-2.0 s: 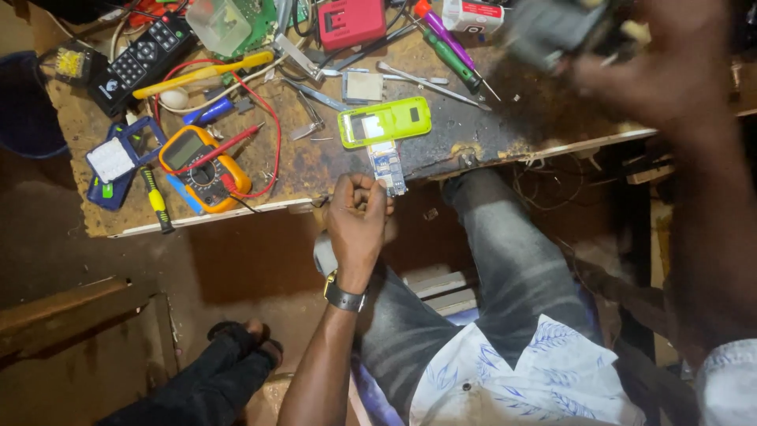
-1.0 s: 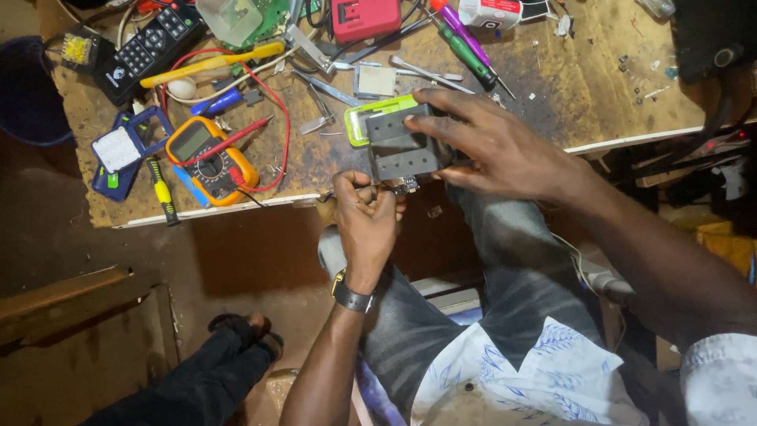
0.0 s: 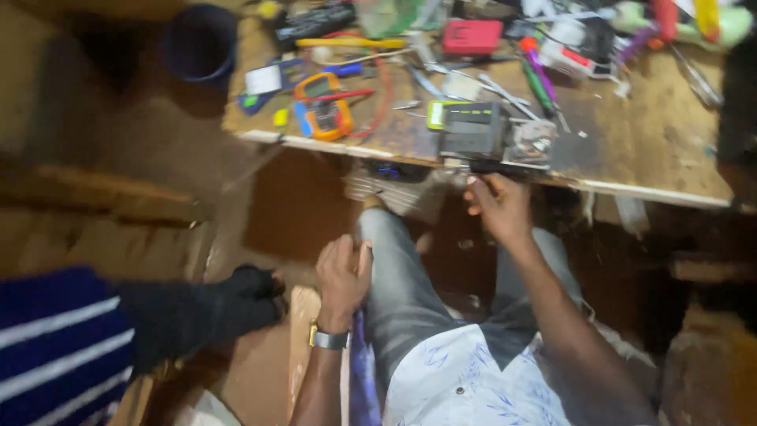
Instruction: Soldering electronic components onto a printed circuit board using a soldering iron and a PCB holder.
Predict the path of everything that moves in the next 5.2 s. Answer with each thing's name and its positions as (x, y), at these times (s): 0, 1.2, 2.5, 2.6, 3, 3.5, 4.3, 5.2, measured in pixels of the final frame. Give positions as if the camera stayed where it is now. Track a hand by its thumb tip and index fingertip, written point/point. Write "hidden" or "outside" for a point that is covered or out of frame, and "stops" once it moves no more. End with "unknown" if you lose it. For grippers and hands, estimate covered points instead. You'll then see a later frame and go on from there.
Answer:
hot air gun handle with black hose: hidden hidden hidden hidden hidden (563, 250) (452, 228) (448, 211)
left hand: (366, 244)/(357, 255) (338, 272)/(333, 277) (334, 258)/(324, 264) (331, 257)/(322, 266) (349, 259)/(336, 271) (622, 270)/(606, 251) (452, 237)/(455, 221) (453, 219)/(449, 202)
right hand: (474, 184)/(468, 180) (500, 135)/(495, 137) unknown

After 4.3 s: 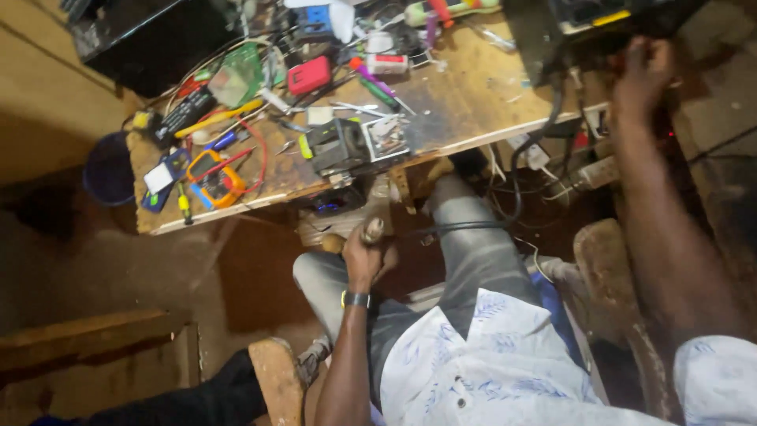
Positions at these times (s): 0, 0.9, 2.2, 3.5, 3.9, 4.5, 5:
curved metal tweezers: (290, 124) (290, 124) (511, 161) hidden hidden hidden hidden
left hand: (374, 241)/(373, 227) (373, 225)/(365, 213) (388, 226)/(380, 214) (392, 218)/(383, 219) (393, 221)/(385, 227) (393, 220)/(387, 218) (387, 221)/(383, 217)
right hand: (638, 41)/(637, 48) (296, 100)/(295, 90) (510, 196)/(516, 170) (531, 178)/(537, 183) (539, 169)/(541, 171) (528, 176)/(528, 178) (617, 207)/(612, 207)

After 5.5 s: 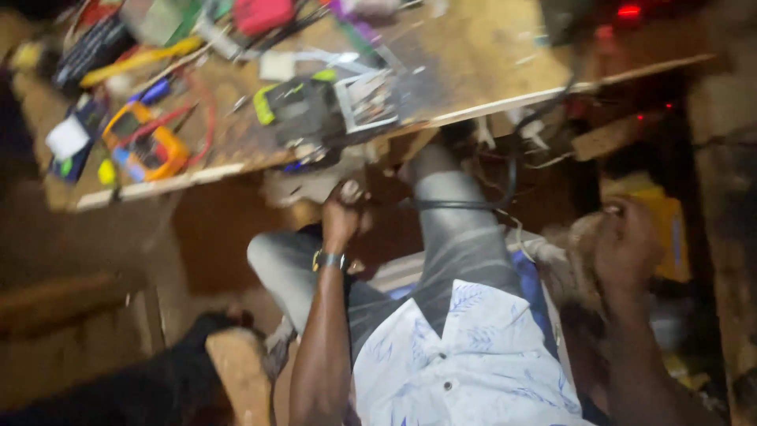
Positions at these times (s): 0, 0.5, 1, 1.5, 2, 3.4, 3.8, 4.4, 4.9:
hot air gun handle with black hose: (350, 194) (340, 173) (335, 171) stops
left hand: (365, 197)/(358, 186) (357, 173)/(351, 172) (354, 170)/(351, 169) (355, 170)/(351, 168) (354, 169)/(350, 167) (349, 175)/(341, 169) stops
right hand: (612, 214)/(609, 203) (620, 211)/(623, 216) (614, 210)/(609, 203) (616, 209)/(611, 203) (619, 211)/(614, 204) (367, 170)/(362, 157) (370, 166)/(372, 161) (386, 171)/(379, 166) (388, 172)/(379, 167)

